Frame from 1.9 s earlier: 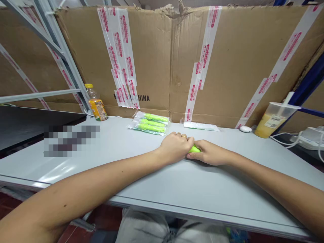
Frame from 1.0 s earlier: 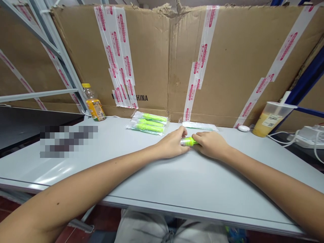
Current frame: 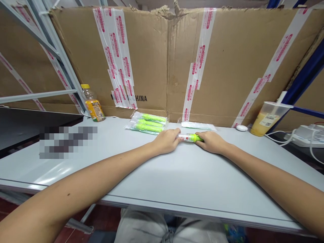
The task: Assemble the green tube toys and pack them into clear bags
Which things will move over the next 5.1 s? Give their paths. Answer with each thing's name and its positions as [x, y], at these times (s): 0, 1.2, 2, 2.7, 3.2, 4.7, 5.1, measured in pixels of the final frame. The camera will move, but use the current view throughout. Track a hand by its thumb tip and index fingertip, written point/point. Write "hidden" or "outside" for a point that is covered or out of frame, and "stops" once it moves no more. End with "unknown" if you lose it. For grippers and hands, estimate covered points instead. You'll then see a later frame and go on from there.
green tube toy handle: [196, 138] [195, 138] [196, 138] [199, 133] [200, 132] [201, 130] [202, 128]
clear plastic dome cap: [183, 138] [181, 137] [180, 137] [177, 126] [179, 130] [182, 118] [190, 138]
small white light insert with red dot: [187, 138] [186, 137] [186, 138] [182, 127] [182, 140] [180, 133] [180, 133]
left hand: [182, 138]/[179, 136] [182, 140]/[180, 136] [182, 142]/[181, 137] [178, 121]/[173, 128] [183, 132]/[177, 135] [183, 116]/[181, 117] [194, 135]/[191, 134]
right hand: [196, 141]/[197, 140] [196, 141]/[198, 142] [196, 141]/[199, 142] [198, 137]/[198, 139] [198, 136]/[198, 137] [198, 132]/[201, 136] [199, 131]/[202, 135]

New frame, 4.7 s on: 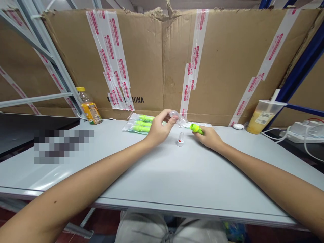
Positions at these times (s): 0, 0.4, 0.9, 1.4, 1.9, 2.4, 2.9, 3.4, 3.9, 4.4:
green tube toy handle: [198, 130] [199, 128] [198, 129] [198, 130] [198, 130] [198, 131] [199, 141] [201, 155] [201, 152] [202, 151]
clear plastic dome cap: [178, 119] [187, 139] [179, 134] [178, 133] [180, 133] stops
left hand: [178, 117]/[176, 118] [190, 135]/[187, 135] [182, 134]/[178, 134] [180, 139]/[178, 126] [182, 139]/[182, 127] [184, 140]/[184, 126] [184, 142]/[180, 124] [193, 163]/[187, 153] [190, 157]/[187, 153] [191, 153]/[197, 154]
right hand: [195, 132]/[198, 136] [196, 131]/[199, 135] [196, 133]/[200, 136] [196, 133]/[200, 136] [195, 133]/[199, 136] [195, 134]/[199, 137] [186, 137]/[191, 143] [192, 161]/[194, 165] [192, 158]/[202, 155] [194, 156]/[202, 155]

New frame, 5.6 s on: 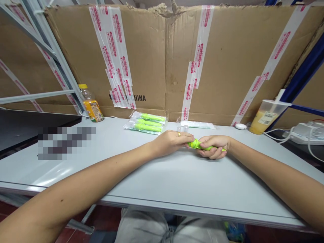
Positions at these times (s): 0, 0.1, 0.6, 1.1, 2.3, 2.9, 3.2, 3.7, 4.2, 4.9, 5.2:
green tube toy handle: [207, 148] [206, 148] [206, 146] [211, 142] [211, 142] [205, 124] [200, 130] [207, 146] [207, 152] stops
yellow plastic ring: [193, 144] [193, 144] [186, 143] [174, 133] [172, 139] stops
left hand: [188, 145]/[195, 144] [189, 145]/[195, 144] [187, 142]/[185, 146] [173, 129]/[175, 131] [173, 135]/[172, 138] [168, 126]/[170, 129] [164, 125]/[164, 129] [161, 122]/[161, 126] [156, 119]/[156, 122] [154, 126]/[153, 128] [155, 134]/[156, 126]
right hand: [200, 146]/[204, 153] [200, 146]/[204, 153] [202, 146]/[206, 153] [206, 142]/[207, 148] [203, 143]/[205, 149] [205, 126]/[204, 129] [203, 132]/[203, 131] [196, 143]/[204, 141] [197, 142]/[206, 143] [195, 137]/[200, 140] [196, 145]/[196, 140]

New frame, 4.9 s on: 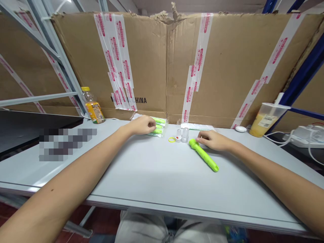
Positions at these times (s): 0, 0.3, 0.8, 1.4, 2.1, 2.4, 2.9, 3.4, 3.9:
green tube toy handle: [157, 130] [157, 130] [157, 130] [155, 132] [180, 149] [185, 144] [204, 134] stops
clear plastic bag: [154, 134] [154, 134] [154, 134] [154, 135] [173, 155] [180, 149] [201, 138] stops
clear plastic dome cap: hidden hidden hidden hidden [158, 163] [166, 159] [190, 149] [190, 151] [190, 145]
left hand: [154, 128]/[154, 130] [155, 136]/[157, 128] [152, 136]/[155, 129] [152, 136]/[152, 132] [193, 148]/[188, 142] [190, 144]/[189, 137] [184, 151]/[189, 148] [183, 153]/[184, 150] [176, 146]/[180, 149]
right hand: [195, 139]/[200, 143] [196, 147]/[196, 143] [197, 147]/[194, 139] [201, 127]/[203, 131] [190, 136]/[187, 132] [196, 129]/[194, 127] [210, 120]/[209, 119] stops

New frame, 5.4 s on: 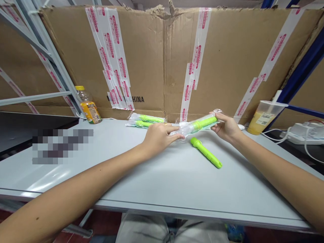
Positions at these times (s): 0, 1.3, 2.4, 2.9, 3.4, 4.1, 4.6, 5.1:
green tube toy handle: [205, 123] [178, 103] [187, 113] [205, 135] [202, 151] [177, 155] [190, 151] [184, 151]
clear plastic bag: [199, 126] [195, 120] [199, 131] stops
clear plastic dome cap: [186, 130] [154, 103] [164, 111] [178, 123] [180, 137] [169, 154] [173, 152] [177, 150]
left hand: [184, 136]/[181, 132] [155, 100]/[148, 103] [164, 111]/[158, 110] [178, 123]/[175, 120] [179, 133]/[182, 135] [170, 172]/[162, 162] [174, 150]/[177, 147] [187, 165]/[176, 160]
right hand: [214, 115]/[211, 114] [210, 119]/[213, 116] [210, 116]/[210, 117] [204, 135]/[196, 143] [191, 144]/[192, 155] [186, 157]/[187, 158] [185, 160]/[190, 160] [194, 151]/[189, 148]

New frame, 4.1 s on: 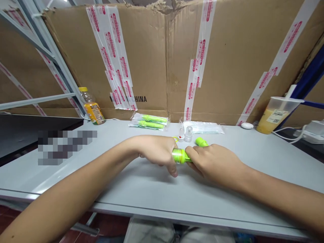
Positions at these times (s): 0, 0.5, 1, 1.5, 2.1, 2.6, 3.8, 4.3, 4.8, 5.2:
green tube toy handle: [182, 157] [196, 152] [189, 152] [200, 150] [200, 138] [207, 134] [214, 123] [213, 125] stops
clear plastic dome cap: [173, 155] [178, 153] [182, 151] [184, 145] [187, 138] [187, 133] [192, 146] [192, 141] [192, 140] [191, 139]
left hand: [175, 175]/[167, 165] [179, 151]/[182, 148] [193, 168]/[182, 162] [204, 161]/[188, 148] [190, 146]/[191, 134] [189, 141]/[187, 130] [201, 149]/[189, 144] [194, 150]/[186, 143] [195, 149]/[185, 143] [193, 147]/[185, 142]
right hand: [192, 159]/[192, 159] [191, 162]/[196, 162] [200, 152]/[195, 148] [202, 154]/[206, 160] [200, 143]/[197, 135] [204, 140]/[203, 131] [210, 129]/[212, 124] [209, 131]/[209, 125] stops

